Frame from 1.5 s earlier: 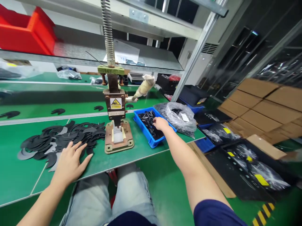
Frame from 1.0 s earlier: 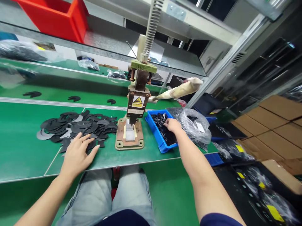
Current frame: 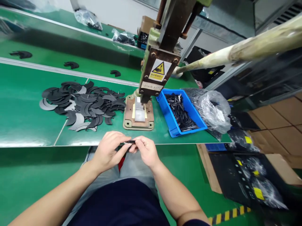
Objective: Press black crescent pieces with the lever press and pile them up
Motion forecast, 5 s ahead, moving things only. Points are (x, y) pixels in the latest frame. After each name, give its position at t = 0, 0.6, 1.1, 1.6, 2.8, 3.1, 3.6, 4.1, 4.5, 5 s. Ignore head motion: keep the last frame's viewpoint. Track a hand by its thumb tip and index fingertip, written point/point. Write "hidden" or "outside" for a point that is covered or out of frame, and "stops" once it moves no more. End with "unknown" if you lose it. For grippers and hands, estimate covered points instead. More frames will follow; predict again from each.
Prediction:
tape-wrapped press lever: (231, 55) (231, 55) (231, 55) (260, 45) (187, 105) stops
thin black plastic strip: (130, 142) (132, 144) (132, 144) (140, 106) hidden hidden hidden hidden hidden hidden
left hand: (128, 144)/(131, 140) (127, 148)/(130, 145) (133, 145)/(130, 142) (138, 107)/(137, 106) (104, 124)/(113, 117) (106, 115)/(112, 110) (105, 112)/(113, 107) (115, 106)/(117, 102) (121, 101)/(121, 100) (141, 105)/(134, 105)
right hand: (136, 139)/(131, 143) (138, 140)/(134, 140) (138, 145)/(133, 138) outside (184, 127)/(182, 131) (183, 126)/(182, 131) (183, 127)/(182, 130) stops

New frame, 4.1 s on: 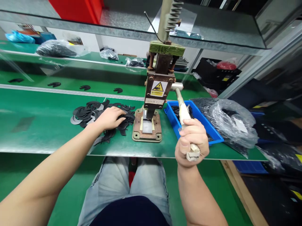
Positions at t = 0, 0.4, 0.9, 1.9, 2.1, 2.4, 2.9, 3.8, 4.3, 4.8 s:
gray-black crescent piece: hidden hidden hidden hidden hidden hidden hidden hidden (126, 111) (140, 118)
left hand: (124, 120)/(127, 116) (130, 115)/(130, 114) (147, 118)/(141, 118) (149, 120)/(145, 118) (149, 120)/(144, 118) (149, 121)/(145, 119) (151, 120)/(146, 119) (114, 115)/(116, 111) (123, 115)/(123, 113) (145, 118)/(139, 119)

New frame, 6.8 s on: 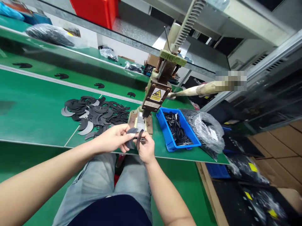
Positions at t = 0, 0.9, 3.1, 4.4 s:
left hand: (139, 135)/(129, 136) (134, 141)/(122, 145) (130, 137)/(125, 141) (132, 141)/(128, 142)
right hand: (133, 139)/(135, 138) (133, 149)/(132, 146) unknown

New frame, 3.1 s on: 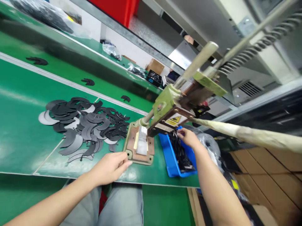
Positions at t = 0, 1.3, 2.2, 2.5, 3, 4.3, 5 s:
tape-wrapped press lever: (250, 136) (250, 136) (250, 136) (253, 139) (197, 156) (196, 155) (195, 154)
thin black plastic strip: hidden (184, 168) (143, 167) (141, 137) (143, 138) hidden hidden
black crescent piece: hidden hidden hidden hidden hidden (74, 148) (128, 159)
left hand: (129, 162)/(122, 168) (130, 170)/(125, 169) (131, 169)/(132, 165) (136, 139)/(137, 137) (137, 140)/(142, 139) (76, 143)/(70, 138) (117, 150)/(117, 147)

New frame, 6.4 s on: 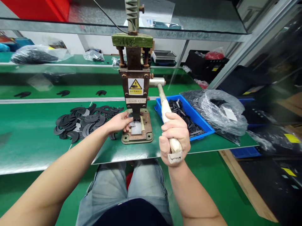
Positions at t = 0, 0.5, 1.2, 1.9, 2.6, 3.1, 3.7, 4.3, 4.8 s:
tape-wrapped press lever: (166, 110) (165, 111) (162, 110) (160, 109) (163, 110) (162, 110) (161, 110) (159, 108) (190, 51)
black crescent piece: (132, 124) (132, 124) (132, 119) (132, 119) (132, 119) (132, 119) (132, 119) (132, 119) (123, 130)
gray-black crescent piece: hidden hidden (84, 146) (81, 146) (114, 134) (126, 121) (128, 119) (129, 120) (117, 131)
left hand: (136, 119)/(129, 120) (138, 120)/(134, 119) (68, 144)/(65, 144) (71, 149)/(75, 148) (118, 135)/(116, 135) (132, 119)/(126, 122) (132, 119)/(126, 121) (134, 120)/(129, 120) (123, 129)/(119, 133)
right hand: (160, 136)/(164, 136) (161, 133)/(164, 135) (158, 133)/(165, 131) (157, 134)/(164, 131) (159, 135)/(164, 134) (159, 134)/(164, 133) (159, 133)/(165, 133) (160, 129)/(166, 127) (151, 121)/(153, 114)

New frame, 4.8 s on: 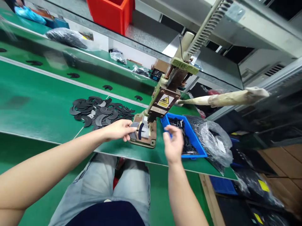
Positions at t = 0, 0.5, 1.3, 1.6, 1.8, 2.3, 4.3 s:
black crescent piece: (140, 131) (141, 147) (146, 152) (148, 154) (147, 157) (147, 158) hidden
gray-black crescent piece: (134, 129) (135, 146) (138, 146) (137, 145) (137, 148) (138, 154) hidden
left hand: (140, 130)/(133, 132) (136, 145)/(129, 145) (143, 150)/(140, 147) (142, 152)/(140, 150) (140, 150)/(137, 154) (143, 153)/(139, 158) (130, 147)/(124, 153)
right hand: (168, 131)/(172, 125) (138, 151)/(138, 149) (147, 155)/(145, 152) (144, 154)/(144, 152) (141, 154)/(142, 151) (142, 156)/(141, 156) (176, 119)/(177, 118)

